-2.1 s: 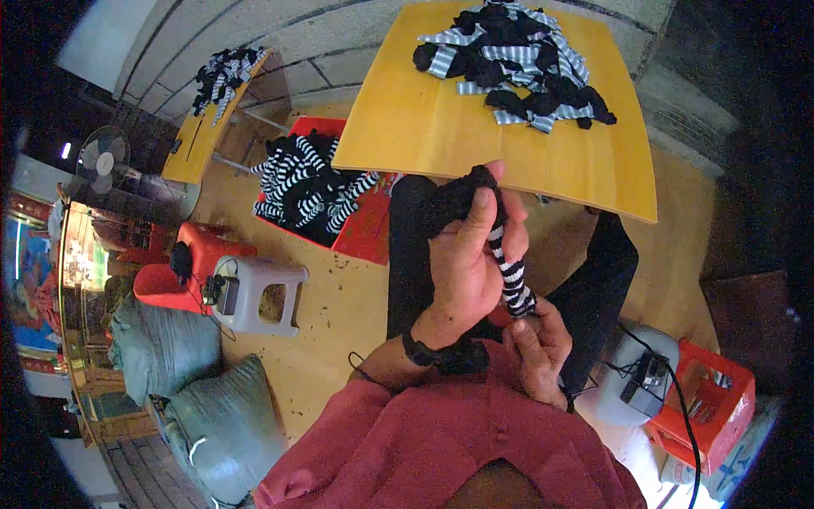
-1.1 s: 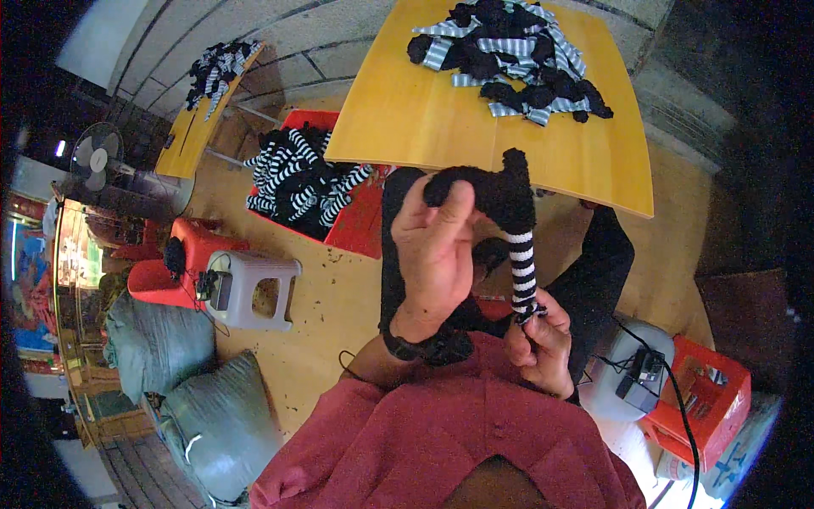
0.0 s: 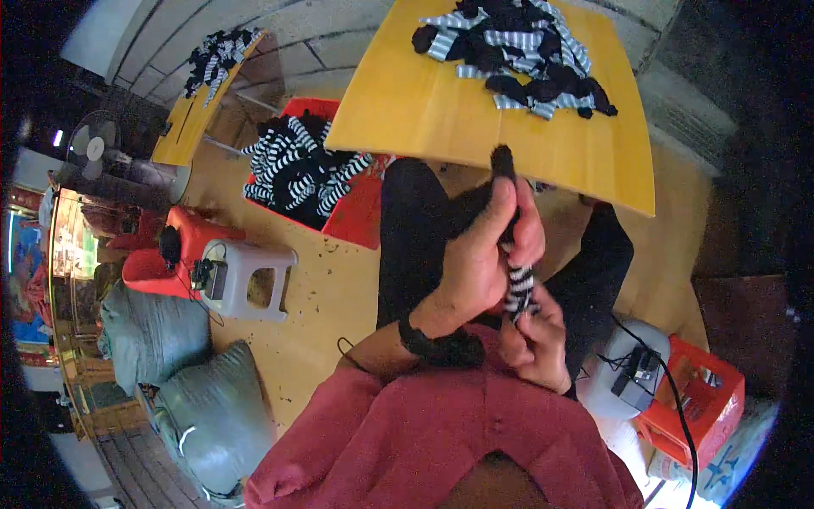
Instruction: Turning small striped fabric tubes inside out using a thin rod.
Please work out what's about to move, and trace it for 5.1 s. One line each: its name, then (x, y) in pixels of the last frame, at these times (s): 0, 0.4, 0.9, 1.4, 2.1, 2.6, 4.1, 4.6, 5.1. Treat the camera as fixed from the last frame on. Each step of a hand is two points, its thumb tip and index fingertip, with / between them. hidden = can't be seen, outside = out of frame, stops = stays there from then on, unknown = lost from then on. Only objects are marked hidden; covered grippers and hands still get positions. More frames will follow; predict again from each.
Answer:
black-and-white striped fabric tube with black foot: (511, 242) (498, 213) (471, 198) (471, 203) (513, 214) (426, 178) (535, 265) (547, 249) (485, 198)
thin black rod with gold band: hidden hidden hidden hidden hidden (531, 281) (636, 183) (631, 171) (602, 217)
left hand: (497, 180)/(529, 203) (469, 157)/(502, 174) (438, 142)/(474, 149) (426, 152)/(455, 124) (493, 173)/(514, 150) (396, 118)/(420, 117) (526, 214)/(534, 209) (548, 269)/(550, 259) (501, 199)/(516, 202)
right hand: (524, 312)/(512, 282) (513, 280)/(506, 267) (506, 299)/(502, 297) (520, 312)/(513, 312) (527, 310)/(509, 312) (544, 316)/(540, 308) (584, 248)/(567, 254) (590, 234)/(574, 234) (585, 283)/(561, 284)

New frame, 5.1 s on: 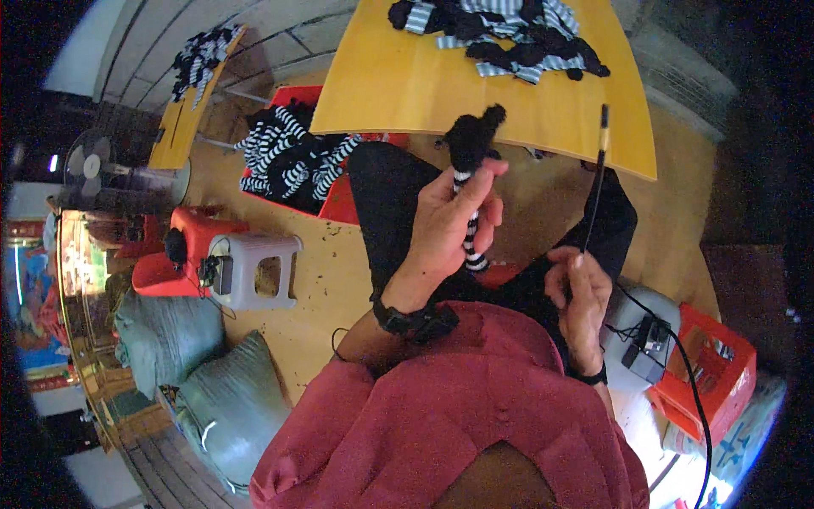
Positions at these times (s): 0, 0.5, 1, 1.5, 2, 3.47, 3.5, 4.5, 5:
black-and-white striped fabric tube with black foot: (467, 172) (404, 138) (412, 136) (441, 132) (491, 178) (477, 216) (476, 214) (510, 196) (482, 214)
thin black rod with gold band: (596, 185) (522, 244) (500, 234) (512, 244) hidden hidden hidden hidden hidden
left hand: (482, 171)/(500, 173) (389, 109)/(408, 101) (395, 104)/(418, 97) (450, 119)/(475, 117) (517, 196)/(527, 172) (476, 199)/(467, 152) (474, 190)/(464, 148) (483, 201)/(466, 177) (419, 153)/(431, 147)
right hand: (581, 255)/(557, 257) (543, 306)/(530, 303) (532, 295)/(522, 290) (531, 278)/(525, 263) (529, 273)/(536, 241) (534, 291)/(516, 273) (532, 290)/(515, 271) (533, 273)/(530, 246) (532, 286)/(528, 259)

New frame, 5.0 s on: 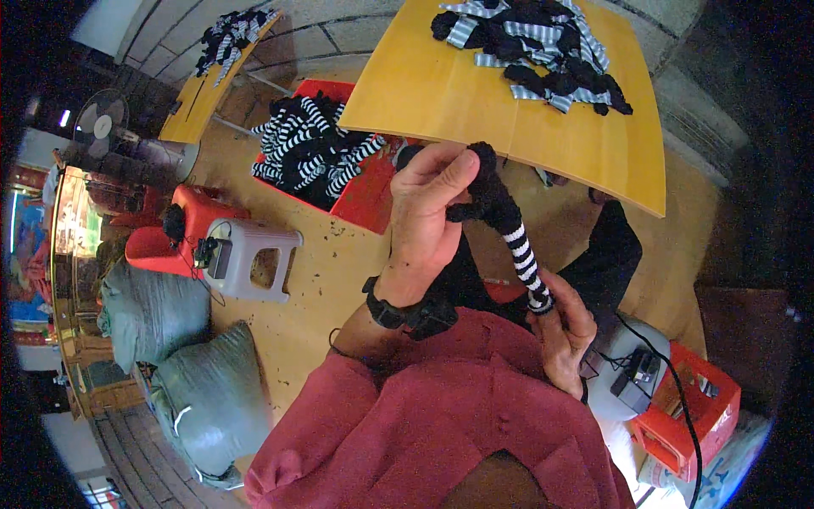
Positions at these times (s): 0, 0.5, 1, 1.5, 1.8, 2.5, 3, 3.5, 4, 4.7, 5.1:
black-and-white striped fabric tube with black foot: (510, 227) (514, 220) (511, 221) (507, 219) (492, 208) (506, 218) (509, 212) (493, 206) (505, 220) (485, 191) (460, 170)
left hand: (463, 159)/(472, 155) (488, 171)/(477, 155) (473, 174)/(476, 157) (464, 145)/(489, 144) (438, 132)/(465, 134) (461, 159)/(484, 157) (477, 164)/(489, 156) (452, 137)/(473, 136) (480, 162)/(490, 164) (448, 162)/(449, 145) (430, 146)/(422, 132)
right hand: (544, 302)/(544, 276) (538, 302)/(542, 274) (536, 302)/(540, 277) (542, 300)/(537, 273) (538, 301)/(537, 271) (534, 303)/(539, 278) (539, 289)/(537, 261) (538, 296)/(535, 268) (525, 294)/(522, 261) (552, 285)/(551, 267) (614, 284)/(612, 290)

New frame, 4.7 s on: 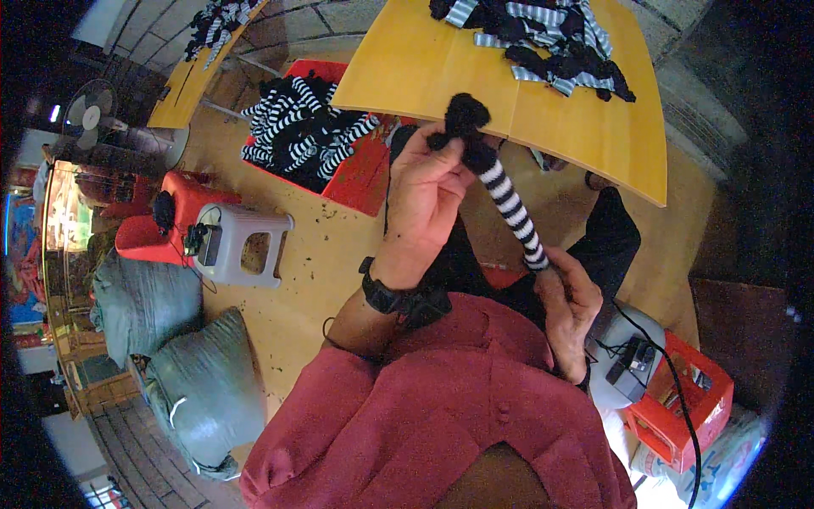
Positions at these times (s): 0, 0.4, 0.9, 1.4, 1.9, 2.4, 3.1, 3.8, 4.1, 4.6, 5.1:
black-and-white striped fabric tube with black foot: (490, 172) (464, 150) (516, 215) (449, 196) (227, 112) hidden hidden hidden hidden hidden hidden
thin black rod with gold band: hidden (661, 237) (504, 136) (508, 193) (498, 173) (584, 123) (499, 43) (551, 100) (550, 105) (548, 107) (572, 123)
grey striped inside-out fabric tube with black foot: (527, 64) (527, 64) (527, 64) (527, 64) (527, 64) (527, 64) (510, 50) (501, 119) (502, 141) (502, 185) (509, 203)
left hand: (452, 140)/(453, 122) (433, 123)/(424, 109) (511, 173)/(504, 151) (430, 147)/(424, 136) (221, 112)/(215, 112) (334, 100)/(339, 96) (490, 149)/(498, 149) (479, 141)/(486, 130) (472, 154)/(480, 139) (474, 166)/(491, 151) (483, 160)/(487, 154)
right hand: (555, 272)/(554, 253) (617, 273)/(613, 279) (514, 214)/(518, 203) (481, 259)/(477, 268) (487, 232)/(479, 241) (590, 178)/(586, 176) (532, 71)/(538, 66) (575, 135)/(582, 130) (590, 138)/(592, 134) (582, 144)/(585, 132) (544, 260)/(539, 248)

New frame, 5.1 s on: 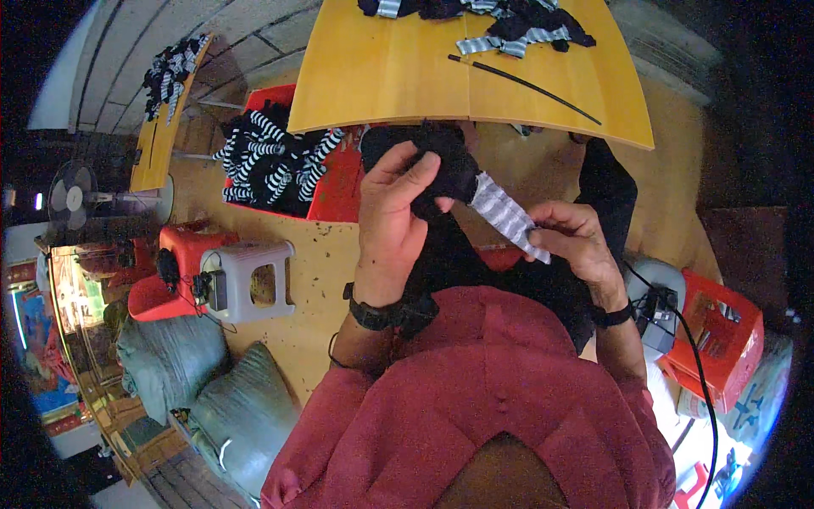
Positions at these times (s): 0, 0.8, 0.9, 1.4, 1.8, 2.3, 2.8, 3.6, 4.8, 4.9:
grey striped inside-out fabric tube with black foot: (477, 191) (546, 230) (547, 229) (532, 218) (531, 233) (533, 237) (530, 232) (529, 232) (525, 225) (521, 217)
left hand: (434, 156)/(438, 148) (502, 222)/(498, 211) (508, 230)/(504, 220) (529, 228)/(527, 223) (528, 237)/(526, 233) (526, 239)/(524, 241) (530, 253)/(518, 248) (526, 240)/(518, 223) (512, 237)/(504, 222) (511, 240)/(501, 223)
right hand: (530, 240)/(523, 228) (568, 229)/(558, 210) (567, 230)/(557, 210) (553, 234)/(548, 205) (541, 240)/(537, 230) (538, 244)/(533, 240) (537, 246)/(532, 244) (541, 243)/(536, 245) (532, 254)/(533, 252) (535, 249)/(535, 247)

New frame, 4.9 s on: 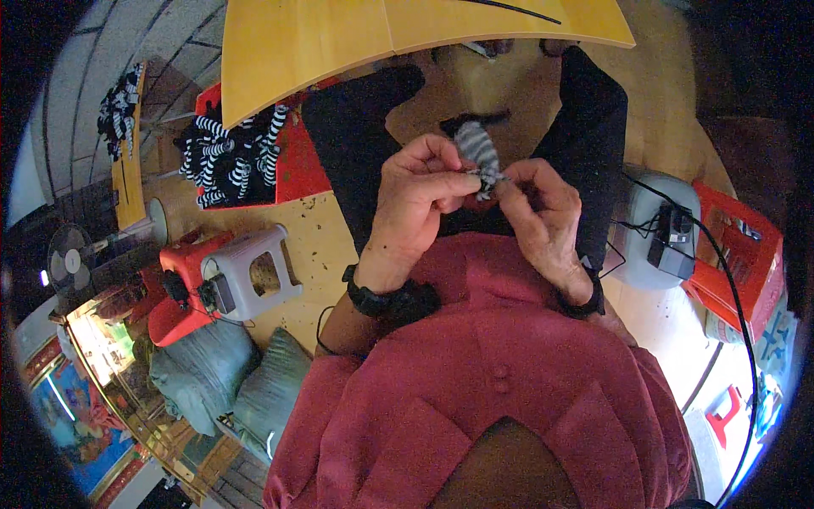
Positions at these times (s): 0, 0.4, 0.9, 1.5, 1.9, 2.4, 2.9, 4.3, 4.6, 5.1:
grey striped inside-out fabric tube with black foot: (478, 150) (490, 158) (493, 163) (473, 155) (508, 151) (499, 184) (491, 169) (496, 138) (490, 131) (488, 150)
left hand: (471, 180)/(455, 162) (482, 188)/(472, 165) (483, 175)/(479, 163) (481, 176)/(474, 171) (476, 174)/(471, 158) (483, 190)/(472, 160) (480, 170)/(478, 149) (486, 172)/(469, 143) (504, 189)/(488, 156) (464, 155)/(467, 142)
right hand: (505, 185)/(506, 183) (518, 167)/(513, 164) (514, 179)/(514, 178) (507, 175)/(511, 163) (512, 178)/(499, 170) (515, 173)/(507, 177) (502, 192)/(500, 187) (511, 172)/(512, 167) (512, 164)/(506, 157) (494, 185)/(496, 177)

